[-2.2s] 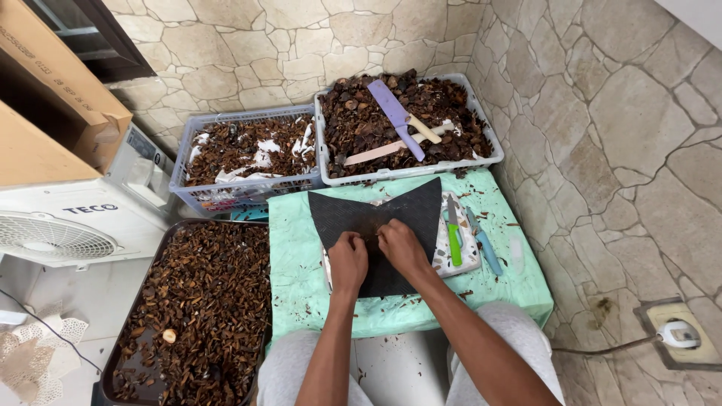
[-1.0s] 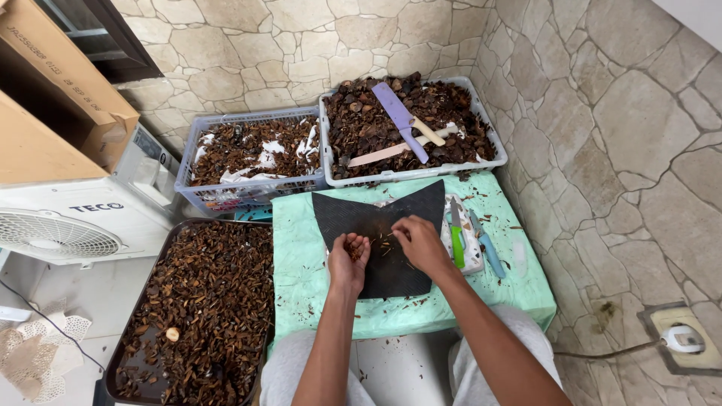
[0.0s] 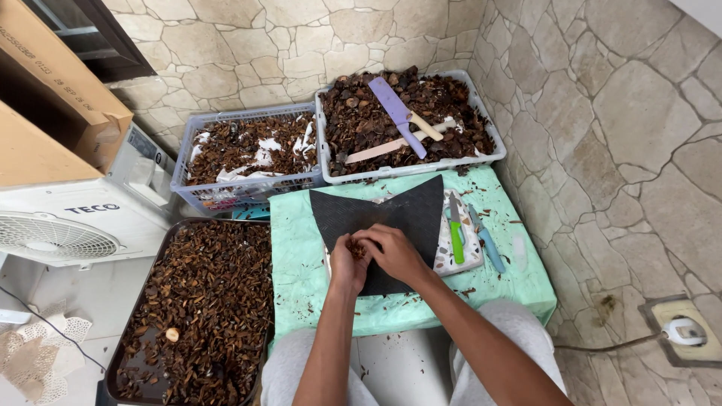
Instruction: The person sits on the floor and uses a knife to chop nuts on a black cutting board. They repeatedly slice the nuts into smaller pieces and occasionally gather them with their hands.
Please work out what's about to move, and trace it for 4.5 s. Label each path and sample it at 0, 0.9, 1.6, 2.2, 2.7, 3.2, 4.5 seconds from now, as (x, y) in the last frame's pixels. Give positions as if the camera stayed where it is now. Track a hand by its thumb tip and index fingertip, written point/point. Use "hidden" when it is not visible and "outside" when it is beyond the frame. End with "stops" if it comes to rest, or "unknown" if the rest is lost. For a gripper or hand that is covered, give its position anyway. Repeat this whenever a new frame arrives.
right hand: (360, 239)/(353, 237) (371, 233)/(373, 234) (384, 231)/(380, 230) (387, 232)/(391, 235) (408, 271)/(410, 260) (401, 258)/(407, 259) (374, 235)/(375, 239)

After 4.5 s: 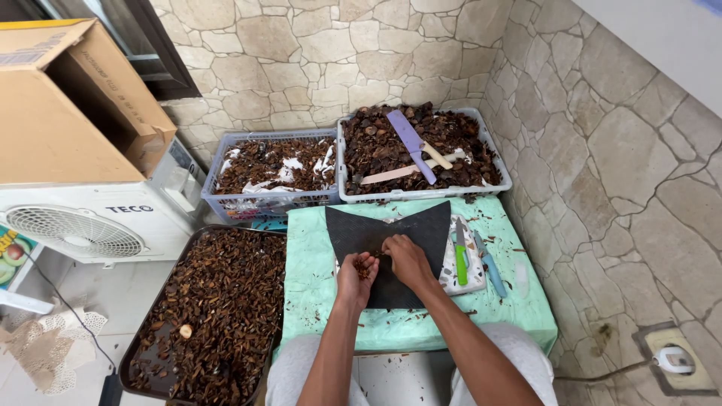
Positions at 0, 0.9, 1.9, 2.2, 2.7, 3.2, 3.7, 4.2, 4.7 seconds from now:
round nut with pale cut face: (186, 330) (186, 330) (186, 330) (186, 330) (186, 330) (232, 300) (278, 268) (325, 237) (382, 249)
left hand: (356, 253)/(368, 254) (204, 373)/(220, 380) unknown
right hand: (384, 248)/(385, 251) (383, 274)/(376, 270) (387, 251)/(382, 258) (373, 302)/(350, 277) (409, 225)/(408, 249) (394, 247)/(388, 248) (392, 250)/(386, 252) (403, 248)/(401, 251) (443, 260)/(456, 257)

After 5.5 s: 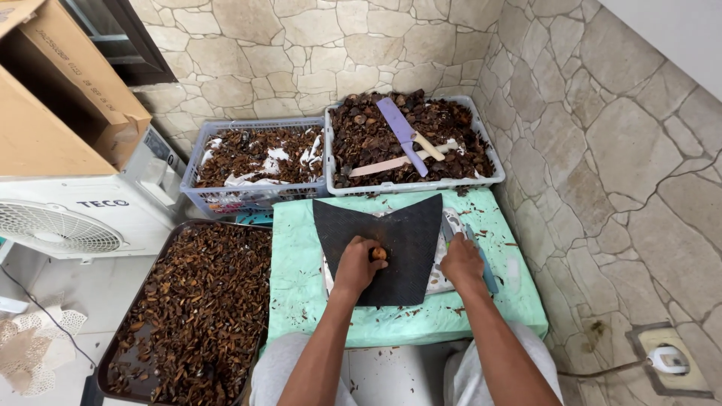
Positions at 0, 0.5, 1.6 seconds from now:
green-handled knife: (450, 237) (407, 252) (421, 264)
right hand: (450, 255)/(459, 241) (404, 272)/(406, 259) (418, 274)/(422, 276)

